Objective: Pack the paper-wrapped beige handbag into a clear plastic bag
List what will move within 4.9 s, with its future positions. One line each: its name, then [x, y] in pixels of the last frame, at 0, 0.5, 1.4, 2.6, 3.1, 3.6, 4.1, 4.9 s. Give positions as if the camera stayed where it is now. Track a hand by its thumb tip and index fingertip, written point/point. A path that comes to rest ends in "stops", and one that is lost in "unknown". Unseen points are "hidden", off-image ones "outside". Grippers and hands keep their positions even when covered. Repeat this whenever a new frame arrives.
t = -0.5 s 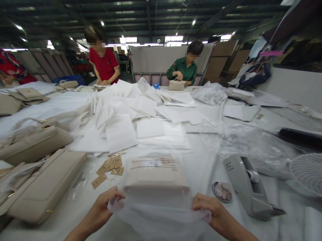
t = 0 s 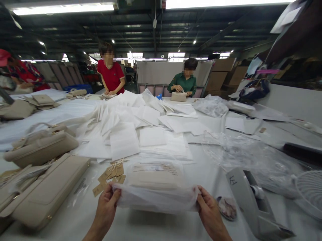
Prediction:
left hand: [120, 188]/[117, 186] [120, 183]/[116, 183] [125, 185]/[129, 186] [122, 184]/[121, 193] [127, 188]/[120, 193] [129, 175]/[122, 183] unknown
right hand: [195, 191]/[191, 191] [196, 185]/[192, 189] [191, 211]/[190, 212] [179, 185]/[177, 189] [181, 187]/[177, 187] [179, 184]/[177, 188] [182, 187]/[179, 194] [278, 218]/[273, 216]

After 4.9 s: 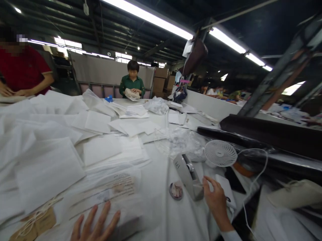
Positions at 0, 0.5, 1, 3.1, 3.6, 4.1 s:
right hand: [199, 180]/[197, 179] [206, 182]/[203, 184] [204, 203]/[205, 213] [207, 175]/[204, 180] [208, 182]/[205, 185] [210, 209]/[210, 214]

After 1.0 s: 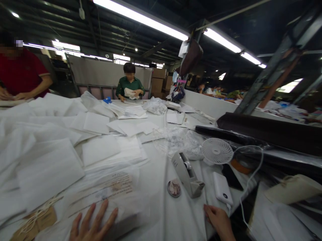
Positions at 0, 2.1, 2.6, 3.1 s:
right hand: [203, 198]/[204, 208] [206, 171]/[203, 176] [207, 178]/[204, 181] [209, 204]/[209, 209]

